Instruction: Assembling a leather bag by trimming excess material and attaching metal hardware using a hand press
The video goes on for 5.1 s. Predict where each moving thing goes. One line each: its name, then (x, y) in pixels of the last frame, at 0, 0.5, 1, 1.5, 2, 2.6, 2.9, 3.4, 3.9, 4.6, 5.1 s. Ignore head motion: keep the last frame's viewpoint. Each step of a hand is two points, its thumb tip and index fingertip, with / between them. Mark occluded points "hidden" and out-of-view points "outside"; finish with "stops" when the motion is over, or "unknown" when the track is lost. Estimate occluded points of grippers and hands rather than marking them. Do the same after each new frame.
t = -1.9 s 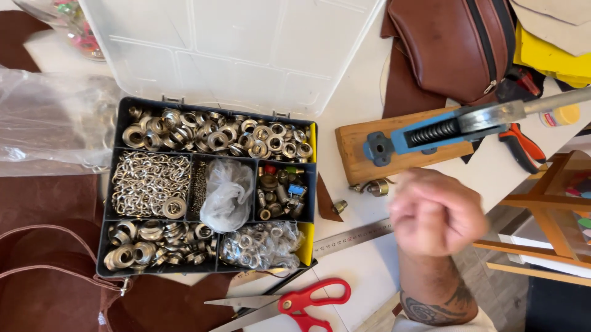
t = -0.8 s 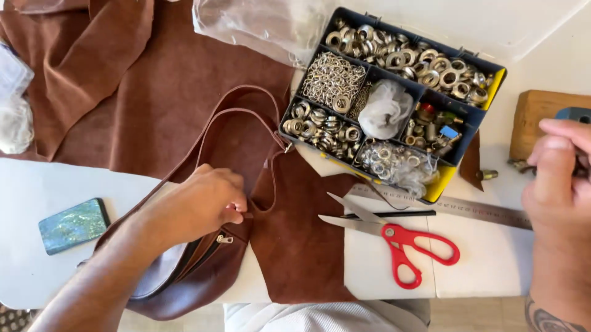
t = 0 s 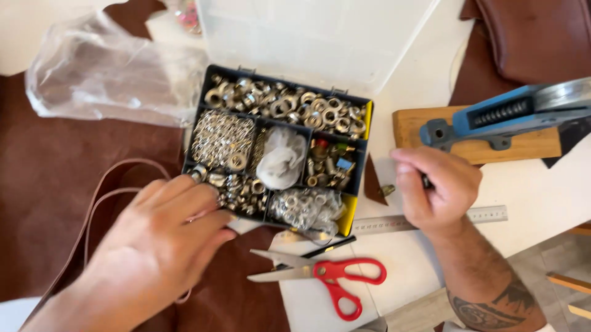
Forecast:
small metal upper press die: (427, 182) hidden hidden hidden hidden hidden hidden hidden (438, 194) (455, 239) (460, 216)
left hand: (229, 226)/(215, 235) (321, 162)/(322, 166) (319, 142)/(320, 154) (319, 161)/(318, 170) (318, 171)/(319, 173) (342, 155)/(334, 165) (307, 170)/(306, 177) (343, 165)/(340, 169) (346, 152)/(343, 160) (339, 145)/(337, 151) (341, 147)/(341, 155)
right hand: (406, 159)/(395, 155) (399, 155)/(391, 150) (404, 158)/(396, 151) (408, 158)/(400, 149) (408, 157)/(400, 148) (407, 157)/(399, 147) (409, 156)/(400, 149) (394, 162)/(386, 153) (417, 173)/(403, 163) (455, 249)/(438, 228) (462, 223)/(460, 198)

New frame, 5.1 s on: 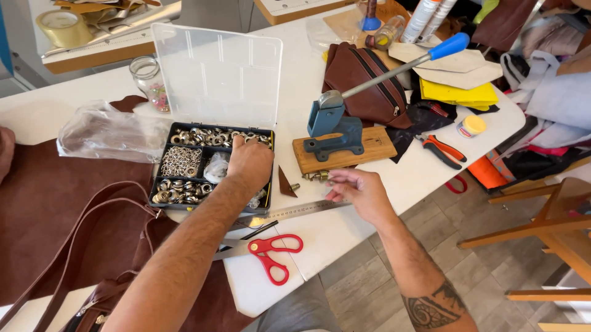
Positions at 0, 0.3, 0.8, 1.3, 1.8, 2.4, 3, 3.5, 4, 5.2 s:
small metal upper press die: (332, 183) (325, 165) (314, 139) hidden hidden hidden (311, 131) (313, 134) (315, 136) hidden
small metal lower press die: hidden hidden hidden hidden (253, 290) outside outside outside outside outside
left hand: (263, 162)/(265, 168) (260, 160)/(264, 169) (260, 163)/(263, 169) (262, 163)/(262, 163) (246, 278)/(248, 294) outside outside outside outside outside
right hand: (335, 186)/(329, 172) (326, 153)/(324, 145) (316, 139)/(319, 135) (319, 139)/(322, 134) (320, 136)/(324, 133) (316, 137)/(319, 129) (317, 137)/(316, 130) (314, 130)/(323, 134) (318, 137)/(313, 131) (323, 133)/(334, 135)

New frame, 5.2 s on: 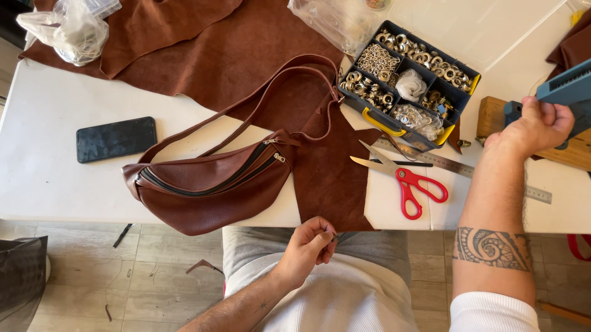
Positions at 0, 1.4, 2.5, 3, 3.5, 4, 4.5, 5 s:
small metal lower press die: (333, 236) (355, 233) (352, 241) (347, 236) (344, 234) (344, 233) (341, 235) (349, 235)
left hand: (329, 235)/(332, 239) (351, 231)/(356, 238) (350, 239)/(351, 244) (344, 235)/(345, 241) (344, 232)/(345, 238) (341, 229)/(342, 235) (337, 231)/(340, 237) (345, 230)/(349, 236)
right hand: (534, 101)/(552, 107) (530, 102)/(549, 93) (536, 97)/(537, 99) (537, 107)/(551, 110) (538, 105)/(554, 113) stops

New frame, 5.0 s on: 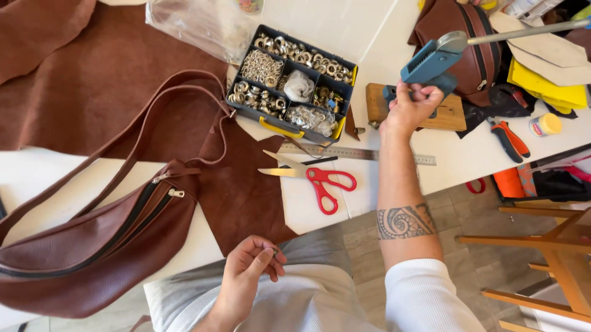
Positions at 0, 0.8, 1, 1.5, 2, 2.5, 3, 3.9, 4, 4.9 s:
brown leather belt bag with long strap: (92, 249) (92, 249) (92, 249) (92, 249) (92, 249) (99, 248) (97, 250) (97, 250) (94, 251) (109, 260)
small metal lower press die: (274, 251) (310, 221) hidden hidden hidden hidden hidden hidden hidden hidden
left hand: (270, 248)/(275, 252) (301, 216)/(303, 225) (295, 228)/(302, 223) (260, 256)/(264, 251) (239, 237)/(240, 230) (172, 175)/(169, 170) (161, 175)/(166, 168) (168, 180)/(171, 168) (171, 181)/(173, 169) (177, 204)/(180, 188)
right hand: (405, 83)/(422, 92) (310, 224)/(312, 215) (371, 153)/(372, 149) (397, 86)/(399, 84) (398, 84)/(400, 76) (397, 84)/(398, 78) (394, 86)/(397, 81) (303, 151)/(301, 149) (259, 176)/(257, 169) (203, 184)/(203, 181)

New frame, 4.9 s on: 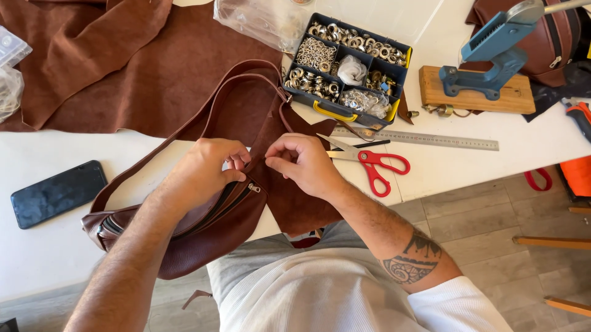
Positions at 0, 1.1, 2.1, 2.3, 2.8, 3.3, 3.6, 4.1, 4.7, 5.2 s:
left hand: (243, 179)/(245, 165) (247, 177)/(249, 168) (255, 163)/(258, 161) (255, 164)/(257, 162) (254, 172)/(256, 159) (254, 174)/(256, 160) (253, 174)/(256, 160) (253, 175)/(255, 160) (251, 174)/(256, 160) (252, 175)/(251, 167)
right hand: (266, 161)/(266, 157) (271, 159)/(265, 153) (278, 166)/(272, 150) (273, 166)/(269, 152) (273, 167)/(270, 153) (273, 164)/(270, 151) (274, 169)/(271, 153) (274, 169)/(273, 156) (277, 164)/(274, 163) (278, 164)/(278, 164)

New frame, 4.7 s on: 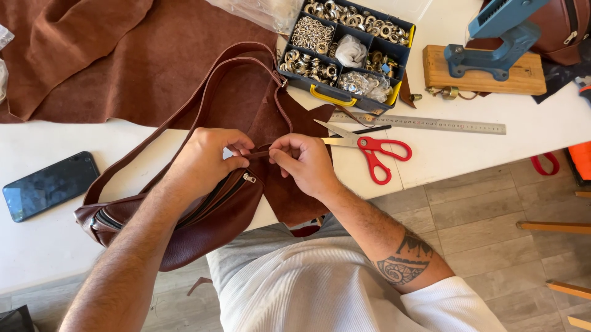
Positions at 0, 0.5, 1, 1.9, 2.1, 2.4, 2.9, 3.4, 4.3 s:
brown leather belt bag with long strap: (179, 218) (183, 218) (229, 196) (400, 162) (406, 152) (402, 147) (408, 143) (405, 142) (407, 138)
left hand: (246, 164)/(250, 149) (246, 165)/(246, 157) (252, 149)/(254, 154) (451, 100)/(439, 100) (453, 80)/(442, 79) (451, 65)/(443, 69) (459, 56)/(458, 66) (466, 51)/(462, 61) (459, 42)/(455, 48)
right hand: (273, 154)/(269, 153) (273, 153)/(273, 153) (293, 137)/(294, 143) (486, 84)/(486, 82) (483, 59)/(484, 55) (467, 51)/(471, 43) (476, 51)/(478, 46) (470, 47)/(475, 45) (531, 43)/(537, 42)

